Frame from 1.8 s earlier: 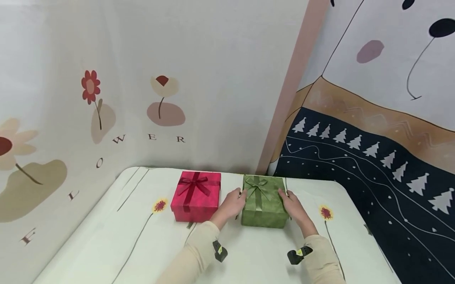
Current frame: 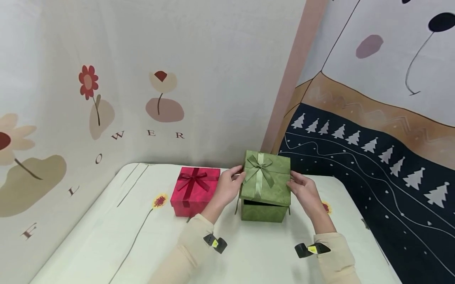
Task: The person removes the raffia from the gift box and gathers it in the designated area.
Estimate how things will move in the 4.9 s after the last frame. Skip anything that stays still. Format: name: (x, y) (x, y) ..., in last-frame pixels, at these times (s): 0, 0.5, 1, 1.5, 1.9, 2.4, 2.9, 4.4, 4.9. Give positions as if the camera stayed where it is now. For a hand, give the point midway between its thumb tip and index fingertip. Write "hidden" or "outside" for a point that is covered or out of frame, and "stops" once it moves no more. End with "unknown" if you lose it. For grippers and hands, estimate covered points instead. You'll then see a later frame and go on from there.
green gift box lid with bow: (267, 177) (272, 191) (278, 230) (271, 248) (269, 251) (269, 256) (269, 256) (267, 250) (267, 250)
bunch of red raffia: hidden hidden (264, 193) (264, 193) (264, 193) (264, 193) (264, 193) (255, 193) (254, 194)
left hand: (238, 170) (242, 181) (244, 231) (237, 250) (235, 254) (236, 260) (235, 257) (242, 191) (242, 191)
right hand: (285, 176) (291, 191) (294, 241) (292, 256) (290, 262) (287, 271) (284, 274) (246, 198) (250, 201)

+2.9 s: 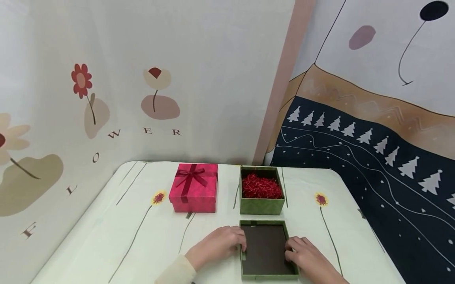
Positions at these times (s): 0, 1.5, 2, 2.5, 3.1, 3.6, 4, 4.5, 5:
green gift box lid with bow: (267, 248) (262, 237) stops
bunch of red raffia: (261, 187) (252, 188) (252, 189) (252, 187) (252, 184) (251, 186) (252, 186) (253, 187) (267, 176)
left hand: (234, 251) (239, 186) stops
right hand: (282, 266) (244, 192) (248, 196) unknown

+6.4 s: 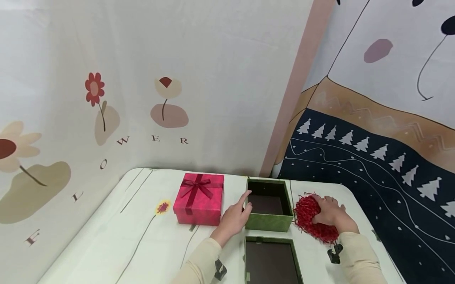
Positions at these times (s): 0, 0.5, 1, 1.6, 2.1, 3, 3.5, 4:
pink-red gift box lid with bow: (199, 192) (199, 192) (199, 192) (199, 192) (199, 192) (200, 193) (199, 190) (198, 182)
left hand: (245, 197) (245, 197) (245, 198) (183, 181) (171, 191) (173, 191) (172, 188) (169, 182)
right hand: (307, 207) (286, 192) (270, 191) (237, 180) (219, 185) (218, 189) (217, 187) (217, 178)

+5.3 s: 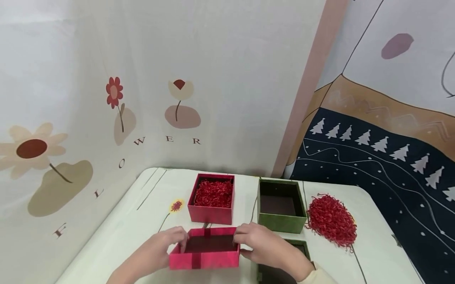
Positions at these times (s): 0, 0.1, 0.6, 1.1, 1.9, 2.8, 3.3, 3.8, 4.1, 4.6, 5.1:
pink-red gift box lid with bow: (206, 248) (206, 251) (206, 262) (206, 263) (206, 263) (208, 259) stops
bunch of red raffia: (213, 194) (213, 194) (213, 194) (213, 194) (213, 194) (213, 194) (220, 194) (223, 195) (225, 194) (224, 193) (217, 182)
left hand: (176, 255) (176, 260) (173, 267) (177, 275) (175, 277) (192, 224) (209, 194) (213, 198) (216, 199) (215, 200) (207, 179)
right hand: (229, 253) (229, 258) (226, 272) (226, 277) (225, 277) (223, 211) (225, 195) stops

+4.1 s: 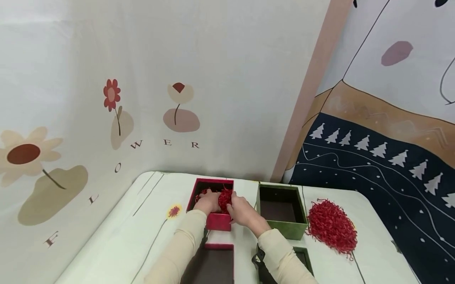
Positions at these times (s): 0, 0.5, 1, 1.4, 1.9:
bunch of red raffia: (224, 199) (224, 198) (217, 187) (182, 172) (168, 200)
left hand: (215, 204) (214, 205) (206, 184) (170, 173) (155, 200)

